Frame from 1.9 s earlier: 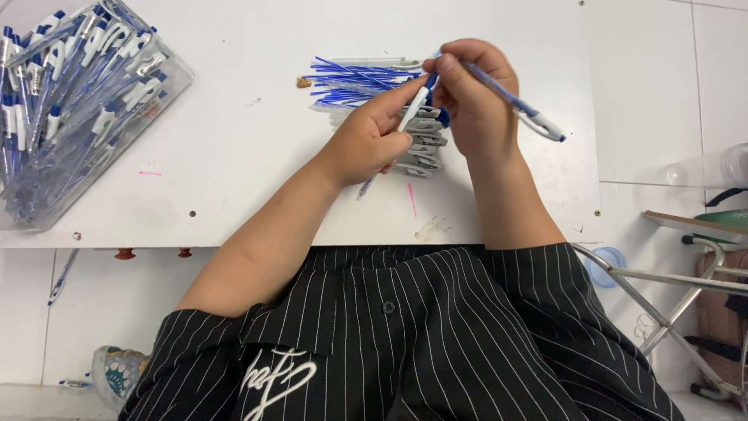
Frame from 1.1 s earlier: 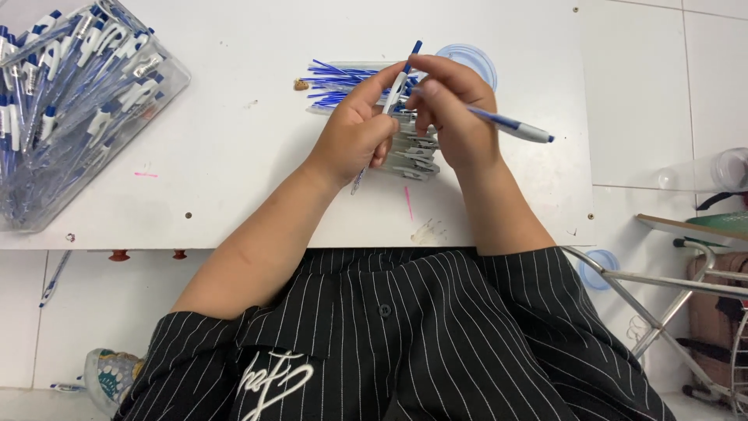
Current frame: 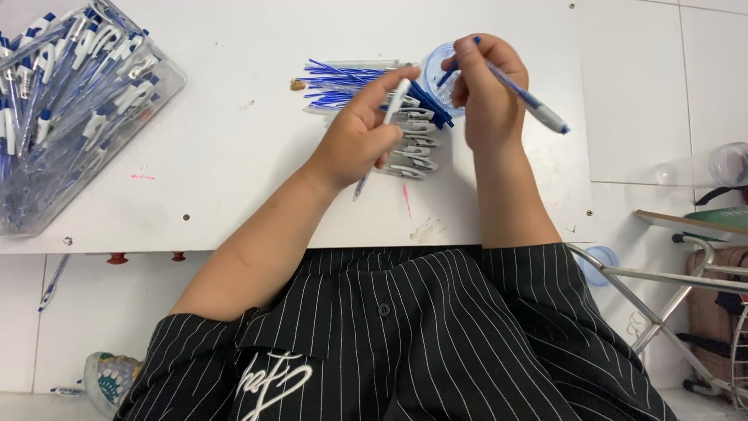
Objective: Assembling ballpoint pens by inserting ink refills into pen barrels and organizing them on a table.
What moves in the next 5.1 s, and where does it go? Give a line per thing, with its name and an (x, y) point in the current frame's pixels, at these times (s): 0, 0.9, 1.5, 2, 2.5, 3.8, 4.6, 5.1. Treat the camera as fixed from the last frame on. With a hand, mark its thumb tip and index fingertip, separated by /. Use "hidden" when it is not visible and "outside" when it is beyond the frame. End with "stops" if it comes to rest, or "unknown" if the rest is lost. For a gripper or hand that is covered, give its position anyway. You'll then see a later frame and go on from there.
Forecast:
blue and white ballpoint pen: (519, 91) (507, 115) (563, 83) (505, 94) (390, 172) (409, 161) (460, 145) (449, 131)
clear pen with white clip: (381, 138) (448, 67) (503, 49) (496, 40) hidden hidden hidden hidden
blue ink refill: hidden hidden (407, 91) (362, 82) hidden hidden hidden hidden
left hand: (395, 131)/(419, 72) (392, 91)/(393, 98) (393, 100)/(397, 98) (349, 78)/(355, 84) (332, 73)/(330, 65) (107, 56)/(94, 57) unknown
right hand: (458, 47)/(451, 52) (458, 54)/(443, 62) (537, 22)/(511, 43) (488, 24)/(495, 50) (362, 129)/(374, 124) (377, 113)/(387, 118) (418, 97)/(405, 66) (398, 101)/(396, 88)

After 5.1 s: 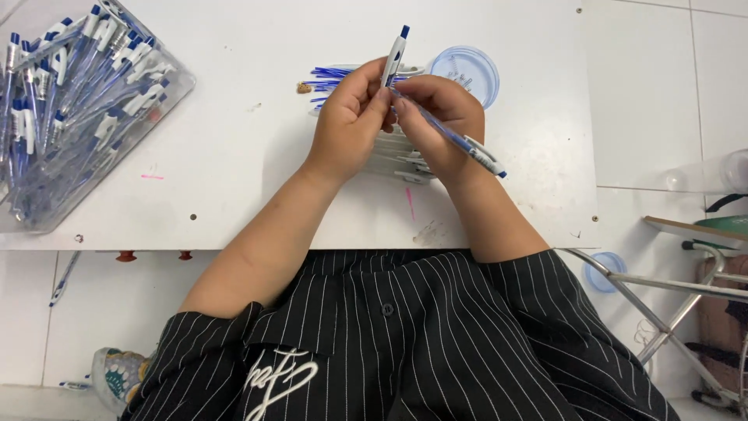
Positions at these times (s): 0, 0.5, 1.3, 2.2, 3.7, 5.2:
blue and white ballpoint pen: (450, 134) (471, 114) (468, 119) (468, 124) (519, 90) (532, 98)
clear pen with white clip: (385, 94) (388, 98) (375, 120) (385, 121) (375, 129) (469, 66)
blue pen plunger: hidden hidden hidden (415, 59) (476, 53) hidden
left hand: (389, 90)/(398, 60) (394, 99)/(399, 62) (390, 117)/(399, 59) (391, 104)/(410, 71) (392, 107)/(408, 72) (385, 96)/(397, 96)
right hand: (400, 104)/(398, 91) (406, 96)/(399, 89) (429, 73)/(409, 59) (415, 88)/(395, 77) (471, 42)/(468, 44) (510, 35)/(475, 56)

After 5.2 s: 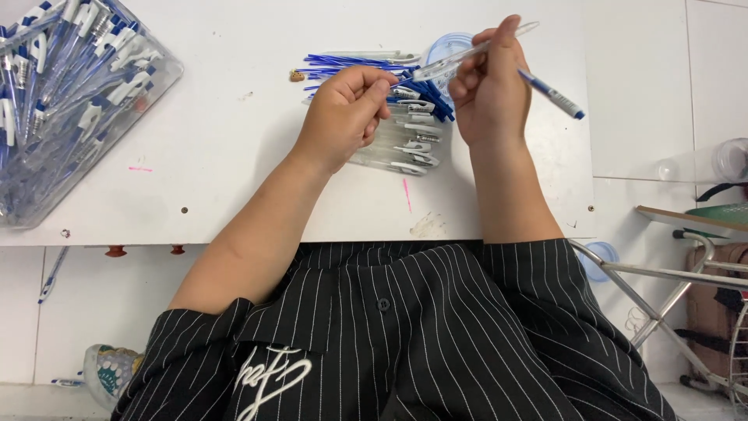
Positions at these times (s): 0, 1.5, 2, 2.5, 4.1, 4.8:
blue and white ballpoint pen: (538, 85) (396, 142) (408, 143) (414, 142) (424, 141) (422, 140)
right hand: (516, 18)/(479, 42) (367, 116)/(382, 103) (376, 107)/(387, 104) (376, 110)/(385, 102) (389, 104)/(396, 104) (384, 99)/(392, 103)

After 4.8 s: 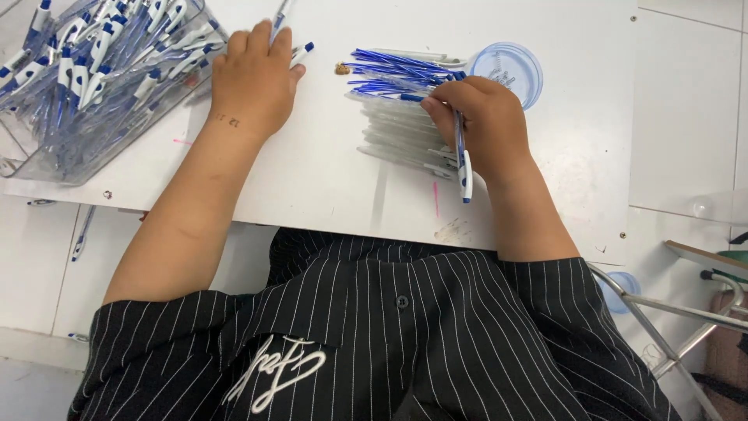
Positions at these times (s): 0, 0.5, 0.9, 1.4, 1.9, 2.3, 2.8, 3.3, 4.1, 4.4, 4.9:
blue and white ballpoint pen: (462, 143) (524, 127) (515, 118) (513, 120) (514, 117) (549, 104) (485, 140) (548, 110) (478, 150) (552, 110) (596, 96)
clear pen with white clip: hidden (397, 66) (423, 91) (428, 98) (419, 130) (411, 128) (414, 121) (420, 131) (426, 88) (505, 61) (545, 57)
blue and white ballpoint pen: (282, 14) (265, 32) stops
blue pen plunger: hidden hidden hidden hidden hidden (471, 67) (454, 50) (482, 70) hidden hidden hidden
left hand: (299, 69)/(284, 33) (403, 44)/(421, 31) (431, 93)/(448, 53) (436, 104)/(445, 50) (423, 135)/(467, 80) (417, 129)/(463, 80) (418, 125)/(446, 59) (423, 138)/(467, 76) (382, 49)/(387, 51) (440, 98)/(448, 95) (430, 103)/(446, 89)
right hand: (429, 98)/(437, 102) (486, 78)/(442, 82) (450, 92)/(455, 85) (442, 95)/(441, 99) (461, 71)/(448, 74) (515, 50)/(477, 44) (441, 95)/(430, 70) (501, 52)/(491, 61) (420, 113)/(432, 78) (517, 47)/(495, 62) (575, 33)/(547, 58)

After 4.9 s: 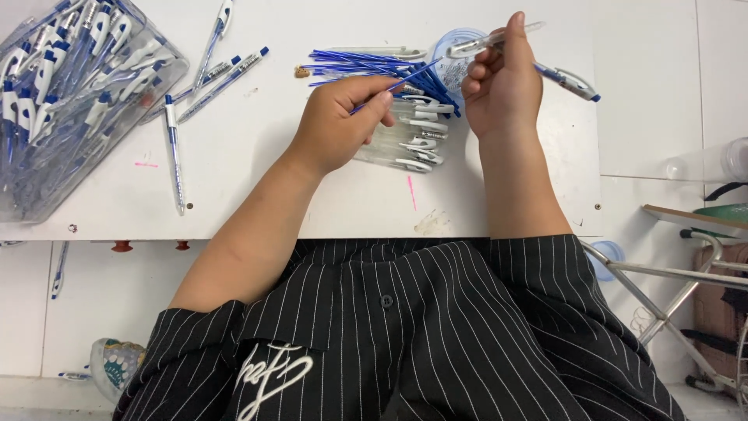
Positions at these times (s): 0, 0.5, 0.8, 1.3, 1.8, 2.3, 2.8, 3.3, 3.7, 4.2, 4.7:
blue and white ballpoint pen: (549, 74) (494, 79) (421, 147) (420, 133) (443, 137) (473, 106) (452, 120) (491, 97) (494, 96) (434, 139) (497, 100)
clear pen with white clip: (223, 85) (223, 85) (223, 85) (230, 81) (252, 49) (379, 101) (379, 97) (390, 124) (376, 112) (381, 109) (383, 128)
blue pen plunger: hidden hidden hidden hidden hidden hidden hidden hidden (409, 39) (405, 37) (435, 55)
blue ink refill: (400, 83) (363, 60) hidden hidden hidden hidden hidden hidden hidden hidden hidden
left hand: (387, 98)/(402, 82) (348, 69)/(359, 62) (350, 65)/(357, 40) (250, 71)/(246, 72) (250, 25)/(250, 21) (377, 68)/(392, 52) (374, 75)/(389, 54) (397, 95)/(420, 80) (382, 77)/(405, 56) (378, 74)/(397, 53) (400, 90)/(420, 67)
right hand: (521, 13)/(499, 40) (490, 18)/(500, 46) (382, 108)/(386, 98) (391, 95)/(398, 94) (402, 87)/(403, 67) (409, 83)/(419, 74) (390, 93)/(394, 94) (434, 54)/(424, 70) (481, 48)/(419, 39) (393, 90)/(381, 76) (446, 45)/(430, 65)

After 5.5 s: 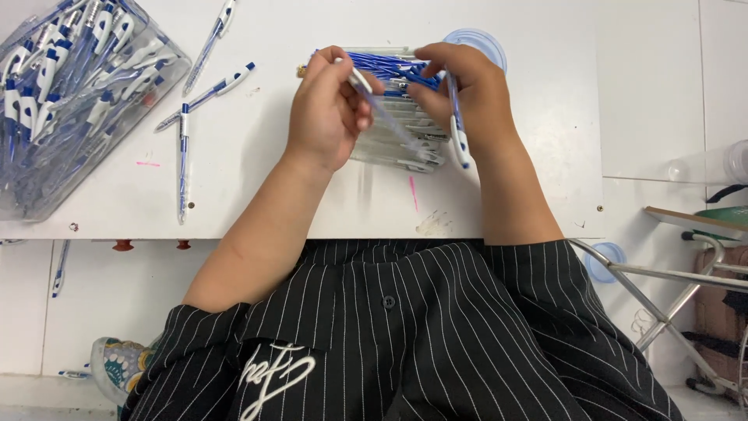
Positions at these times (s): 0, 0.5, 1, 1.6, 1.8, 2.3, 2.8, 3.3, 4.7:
blue and white ballpoint pen: (456, 115) (524, 90) (560, 78) (511, 78) (451, 132) (409, 137) (450, 130) (463, 114) (471, 111)
clear pen with white clip: (383, 112) (469, 52) (505, 44) (513, 34) hidden hidden hidden hidden hidden
blue and white ballpoint pen: (206, 96) (206, 96) (206, 96) (206, 96) (206, 96) (238, 76) (280, 50) (379, 105) (374, 133)
blue ink refill: hidden hidden (406, 74) (369, 64) (368, 63) hidden hidden hidden hidden
left hand: (347, 63)/(347, 65) (399, 90)/(410, 89) (384, 79)/(390, 80) (344, 60)/(353, 66) (343, 63)/(349, 63) (250, 61)/(240, 53) (290, 25)/(293, 13) (376, 69)/(401, 68) (395, 101)/(415, 89)
right hand: (412, 88)/(416, 58) (490, 27)/(466, 48) (543, 15)/(509, 39) (511, 13)/(517, 46) (400, 84)/(437, 81) (375, 116)/(393, 98) (407, 91)/(388, 69) (394, 103)/(409, 100) (417, 78)/(413, 87)

